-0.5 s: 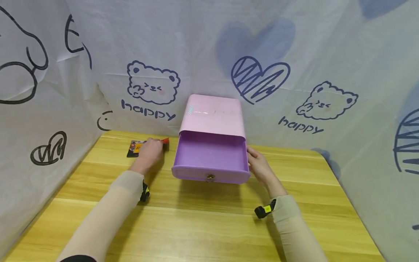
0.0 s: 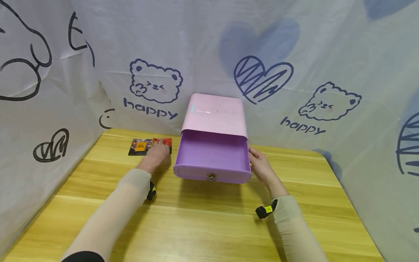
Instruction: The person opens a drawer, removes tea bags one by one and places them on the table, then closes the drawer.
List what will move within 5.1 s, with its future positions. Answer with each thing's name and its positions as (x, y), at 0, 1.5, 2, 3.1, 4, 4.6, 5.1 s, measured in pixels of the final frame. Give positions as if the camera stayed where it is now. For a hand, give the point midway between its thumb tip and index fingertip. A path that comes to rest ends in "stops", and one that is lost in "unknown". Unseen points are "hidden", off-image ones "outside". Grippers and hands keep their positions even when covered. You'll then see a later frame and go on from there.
left hand: (166, 152) (169, 137) (170, 133) (202, 172) (213, 179) stops

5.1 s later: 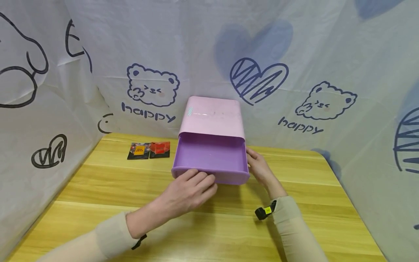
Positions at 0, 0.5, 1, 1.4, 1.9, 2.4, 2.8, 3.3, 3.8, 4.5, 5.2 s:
purple drawer: (211, 160) (211, 160) (211, 158) (212, 155) (212, 151) (211, 148) (212, 145) (212, 142) stops
left hand: (210, 182) (210, 180) (209, 175) (212, 169) (211, 162) (211, 155) (212, 151) (212, 147) (212, 145) (213, 147) (215, 156)

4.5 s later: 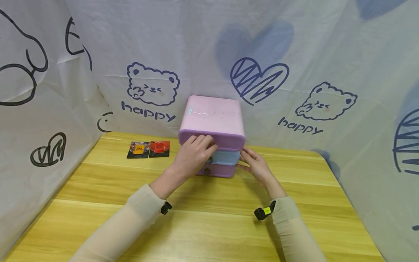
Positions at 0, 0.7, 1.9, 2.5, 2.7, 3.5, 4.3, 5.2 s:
light blue drawer: (216, 158) (216, 158) (211, 158) (211, 158) (211, 158) (211, 157) (210, 159) (209, 164)
left hand: (213, 147) (215, 156) (210, 163) (210, 163) (210, 163) (209, 163) (209, 164) (210, 173)

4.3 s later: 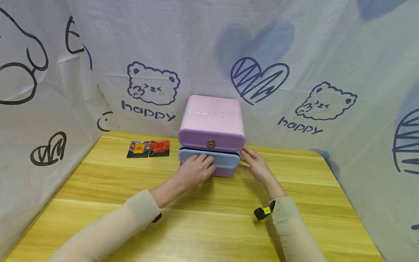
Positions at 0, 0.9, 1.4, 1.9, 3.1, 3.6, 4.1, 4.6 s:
light blue drawer: (210, 159) (209, 164) (209, 167) (209, 171) stops
left hand: (209, 164) (210, 173) (210, 179) (210, 187) (209, 197) (215, 193) (214, 171) (217, 166)

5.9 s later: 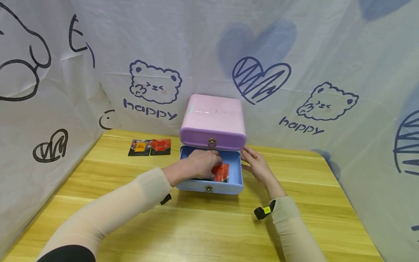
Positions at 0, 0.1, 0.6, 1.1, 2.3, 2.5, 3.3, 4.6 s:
red and black tea bag: (220, 173) (220, 173) (220, 173) (218, 172) (213, 167) (210, 164) (190, 151) (148, 153)
left hand: (215, 171) (215, 171) (216, 169) (217, 167) (211, 157) (208, 153) (186, 141) (149, 142)

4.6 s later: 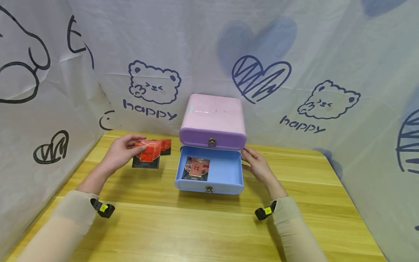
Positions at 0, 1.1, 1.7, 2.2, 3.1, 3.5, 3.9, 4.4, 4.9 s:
red and black tea bag: (147, 154) (135, 163) (135, 164) stops
left hand: (149, 142) (139, 150) (138, 154) (137, 156) (142, 160) (145, 161) (145, 160) (143, 154) (147, 147)

